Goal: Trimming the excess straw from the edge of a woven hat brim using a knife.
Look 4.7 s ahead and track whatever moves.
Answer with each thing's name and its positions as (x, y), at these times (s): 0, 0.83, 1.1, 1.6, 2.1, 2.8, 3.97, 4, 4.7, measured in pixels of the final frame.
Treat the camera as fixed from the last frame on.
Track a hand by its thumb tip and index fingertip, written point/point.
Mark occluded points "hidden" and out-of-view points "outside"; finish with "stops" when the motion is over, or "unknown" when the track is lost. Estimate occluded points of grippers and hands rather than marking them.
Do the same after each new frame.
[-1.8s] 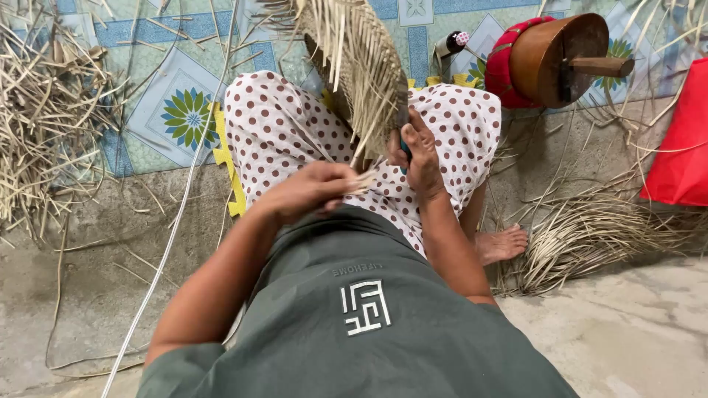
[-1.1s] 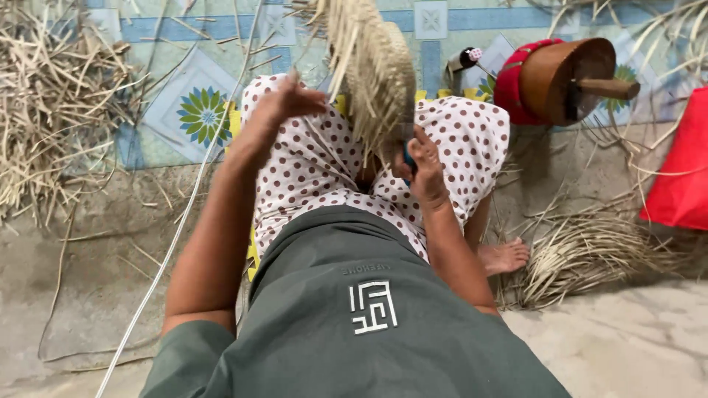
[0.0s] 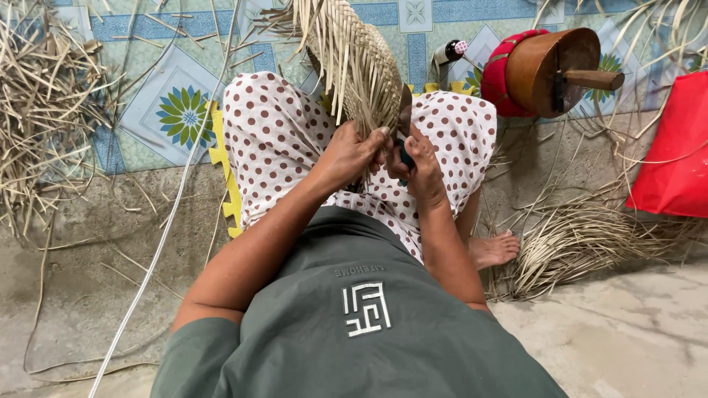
left hand: (384, 132)/(386, 161) (383, 130)/(382, 155) (380, 130)/(382, 152) (385, 126)/(384, 145) (395, 131)/(383, 163) (388, 121)/(382, 149) (396, 129)/(393, 153) (396, 129)/(393, 153) (387, 131)/(382, 145)
right hand: (406, 137)/(377, 133) (411, 138)/(392, 129) (404, 136)/(388, 124) (400, 139)/(389, 121) (412, 136)/(391, 122) (406, 136)/(395, 114) stops

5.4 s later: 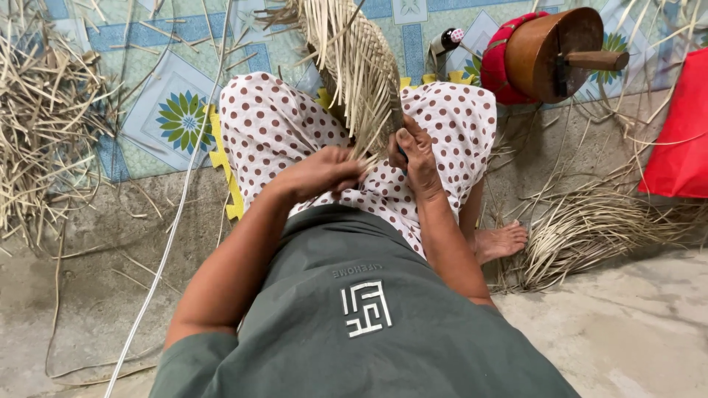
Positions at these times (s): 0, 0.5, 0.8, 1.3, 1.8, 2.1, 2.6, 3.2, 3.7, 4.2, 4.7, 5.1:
woven straw hat: (356, 62) (358, 60) (354, 63) (370, 56) (350, 61) (358, 69) (358, 60) (353, 57) (356, 60) (358, 58) stops
knife with a blue handle: (398, 135) (400, 134) (394, 139) (412, 129) (391, 133) (410, 127) (404, 132) (400, 137) (398, 133) (410, 122) (407, 128) (404, 130)
left hand: (365, 172)/(361, 182) outside (320, 60)/(293, 5) (39, 91)/outside (339, 82)/(342, 114) (375, 120)/(355, 150) (396, 137)/(369, 157) (385, 127)/(384, 152) (389, 124)/(387, 142) (393, 117)/(394, 153) (402, 124)/(402, 161) (396, 122)/(394, 155)
right hand: (411, 134)/(398, 108) (402, 133)/(394, 116) (396, 134)/(385, 134) (414, 126)/(401, 107) (401, 135)/(384, 118) (415, 132)/(388, 127) (412, 134)/(396, 112) (405, 129)/(389, 113) (403, 131)/(394, 116) (419, 131)/(401, 112) (417, 127)/(401, 109) (407, 126)/(398, 108)

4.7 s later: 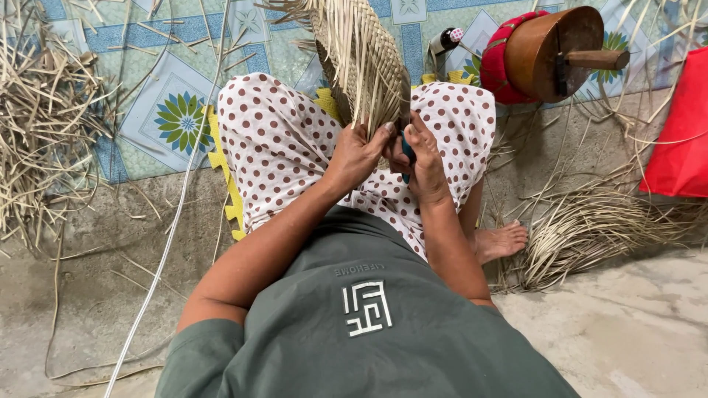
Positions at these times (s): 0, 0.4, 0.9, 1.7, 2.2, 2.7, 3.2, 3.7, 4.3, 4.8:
woven straw hat: (358, 60) (358, 58) (354, 64) (360, 66) (356, 63) (382, 59) (322, 82) (329, 69) (343, 55) (346, 55)
knife with a blue handle: (405, 128) (401, 131) (393, 132) (404, 133) (401, 135) (415, 114) (394, 127) (402, 123) (395, 120) (396, 121)
left hand: (398, 125)/(399, 163) (392, 123)/(390, 156) (382, 132)/(381, 150) (392, 128)/(387, 163) (394, 138)/(392, 154) (53, 89)/(17, 86) (360, 112)/(330, 138) (380, 120)/(365, 155) (382, 123)/(386, 153) (386, 125)/(380, 149)
right hand: (414, 127)/(398, 109) (405, 127)/(395, 108) (398, 132)/(391, 113) (413, 132)/(403, 114) (401, 130)/(395, 111) (413, 123)/(403, 111) (395, 139)/(377, 127) (411, 130)/(386, 116) (403, 130)/(386, 114) (401, 133)/(389, 113)

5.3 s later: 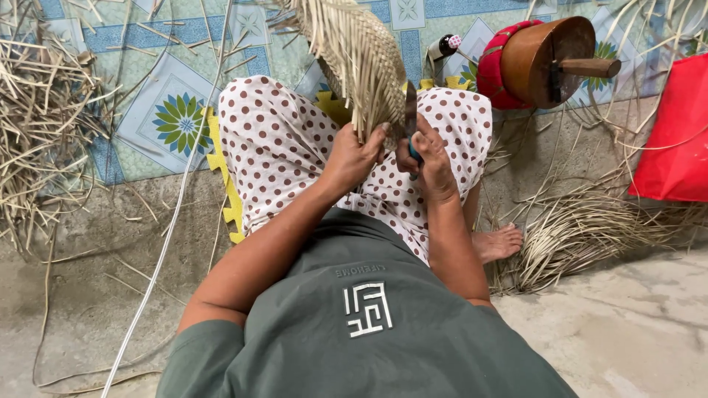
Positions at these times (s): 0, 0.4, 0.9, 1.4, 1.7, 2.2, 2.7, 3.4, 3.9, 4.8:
woven straw hat: (358, 60) (365, 64) (362, 63) (363, 63) (372, 67) (371, 69) (360, 65) (323, 84) (329, 80) (351, 57)
left hand: (387, 128)/(386, 156) (395, 132)/(392, 166) (394, 133)/(388, 155) (389, 124)/(386, 153) (401, 133)/(392, 175) (403, 130)/(393, 168) (379, 162)/(377, 179) (269, 91)/(294, 98) (385, 129)/(362, 166) (383, 130)/(390, 156)
right hand: (421, 135)/(403, 114) (416, 130)/(399, 109) (409, 133)/(399, 114) (414, 134)/(398, 116) (425, 134)/(412, 114) (420, 131)/(409, 112) (403, 132)/(397, 112) (395, 139)/(377, 123) (409, 136)/(389, 124) (421, 134)/(402, 117)

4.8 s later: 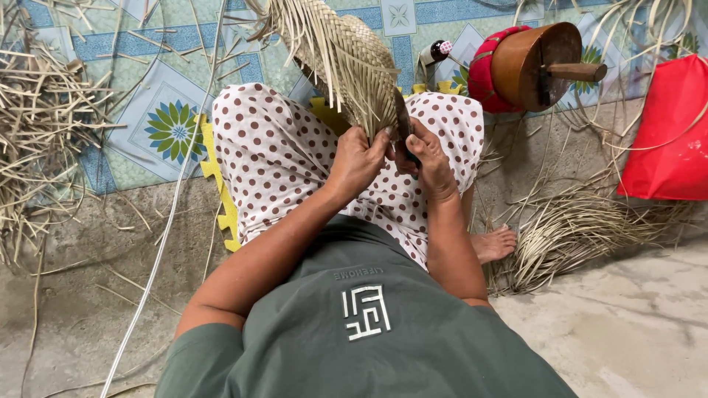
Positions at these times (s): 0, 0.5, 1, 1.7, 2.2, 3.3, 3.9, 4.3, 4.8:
woven straw hat: (345, 62) (344, 63) (341, 62) (351, 66) (353, 64) (360, 67) (354, 67) (363, 72) (322, 77)
knife with a blue handle: (404, 128) (404, 128) (403, 127) (407, 130) (404, 128) (409, 128) (403, 129) (422, 112) (392, 123)
left hand: (379, 134)/(386, 160) (387, 130)/(394, 157) (390, 124)/(395, 155) (397, 127)/(405, 159) (392, 125)/(398, 155) (395, 131)/(395, 166) (396, 132)/(396, 166) (251, 139)/(262, 150) (281, 72)/(305, 86)
right hand: (415, 137)/(396, 121) (413, 133)/(398, 118) (406, 137)/(394, 121) (418, 134)/(402, 116) (406, 133)/(395, 114) (424, 136)/(412, 119) (404, 135)/(395, 117) (429, 122)/(403, 125) (399, 138)/(381, 126)

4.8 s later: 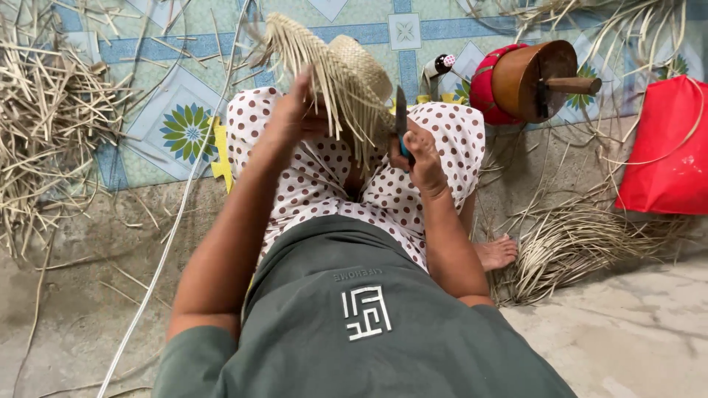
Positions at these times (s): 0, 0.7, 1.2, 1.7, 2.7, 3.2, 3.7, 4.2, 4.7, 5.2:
woven straw hat: (338, 77) (353, 73) (333, 62) (296, 57) (304, 63) (317, 57) (322, 57) stops
knife with a blue handle: (402, 124) (421, 108) (406, 87) (403, 96) (389, 91) (372, 117) (374, 105) (374, 110) stops
left hand: (305, 67)/(322, 86) (350, 87)/(355, 94) (302, 67)/(303, 71) (319, 113)/(325, 121) (376, 118)/(364, 139) (352, 106)/(361, 119) (357, 100)/(360, 111) (360, 95)/(358, 114) (355, 99)/(362, 118) (363, 96)/(366, 112)
right hand: (408, 138)/(391, 127) (406, 125)/(404, 106) (387, 104)/(386, 100) (387, 115)/(377, 101) (371, 107)/(366, 103) (380, 115)/(357, 96) (382, 110)/(356, 99) (377, 113)/(363, 99) stops

